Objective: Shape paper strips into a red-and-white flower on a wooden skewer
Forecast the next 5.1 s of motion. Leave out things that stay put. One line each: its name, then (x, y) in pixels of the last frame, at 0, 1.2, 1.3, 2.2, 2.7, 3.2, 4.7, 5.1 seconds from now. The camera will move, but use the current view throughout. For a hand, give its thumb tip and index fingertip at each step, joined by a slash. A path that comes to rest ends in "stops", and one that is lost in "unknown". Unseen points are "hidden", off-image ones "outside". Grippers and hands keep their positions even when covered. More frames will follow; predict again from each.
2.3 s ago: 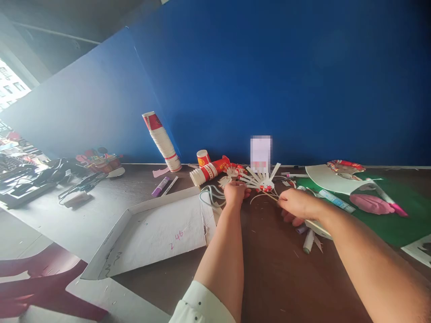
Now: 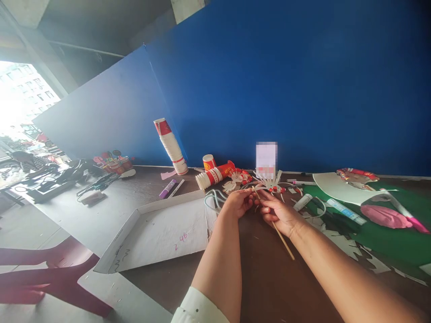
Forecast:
red-and-white paper flower: (271, 185) (275, 185) (275, 186) (277, 187) (282, 185) stops
left hand: (252, 189)/(253, 191) (254, 189)/(256, 191) (255, 189)/(256, 191) (256, 192)/(253, 195) (262, 190)/(259, 195) stops

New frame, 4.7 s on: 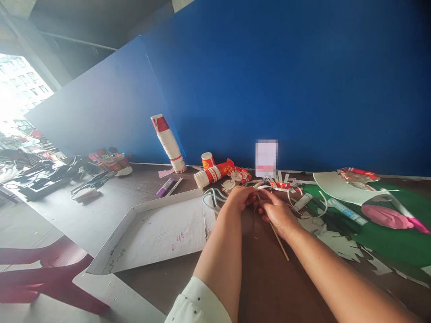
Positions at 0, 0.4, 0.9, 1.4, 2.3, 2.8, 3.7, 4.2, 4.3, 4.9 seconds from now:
red-and-white paper flower: (281, 185) (282, 184) (279, 183) (279, 184) (279, 184) (278, 184) (276, 183) (272, 178) stops

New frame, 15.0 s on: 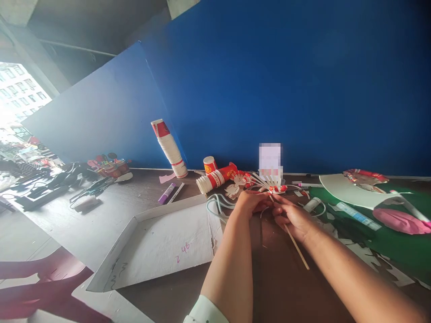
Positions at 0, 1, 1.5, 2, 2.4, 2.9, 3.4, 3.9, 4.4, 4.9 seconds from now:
wooden skewer: (290, 234) (278, 236) (278, 231) (283, 231) (284, 231) (283, 231) (286, 233) stops
red-and-white paper flower: (272, 184) (277, 188) (283, 188) (285, 188) (285, 188) (288, 188) (292, 186) (289, 188) (284, 189) (284, 189)
right hand: (273, 205)/(272, 193) (264, 206)/(262, 201) (264, 199)/(265, 193) (268, 198)/(267, 190) (267, 199)/(266, 192) (267, 198)/(266, 190) (267, 200)/(265, 189) (266, 200)/(265, 191) stops

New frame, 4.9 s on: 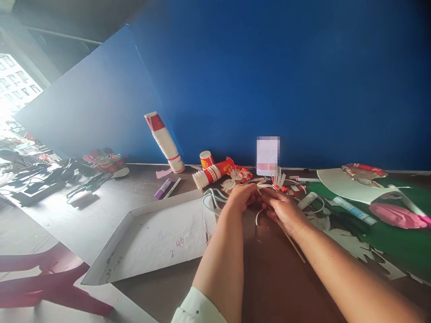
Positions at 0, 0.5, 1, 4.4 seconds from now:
right hand: (260, 196)/(259, 188) (262, 197)/(260, 189) (261, 196)/(257, 189) (274, 200)/(265, 191)

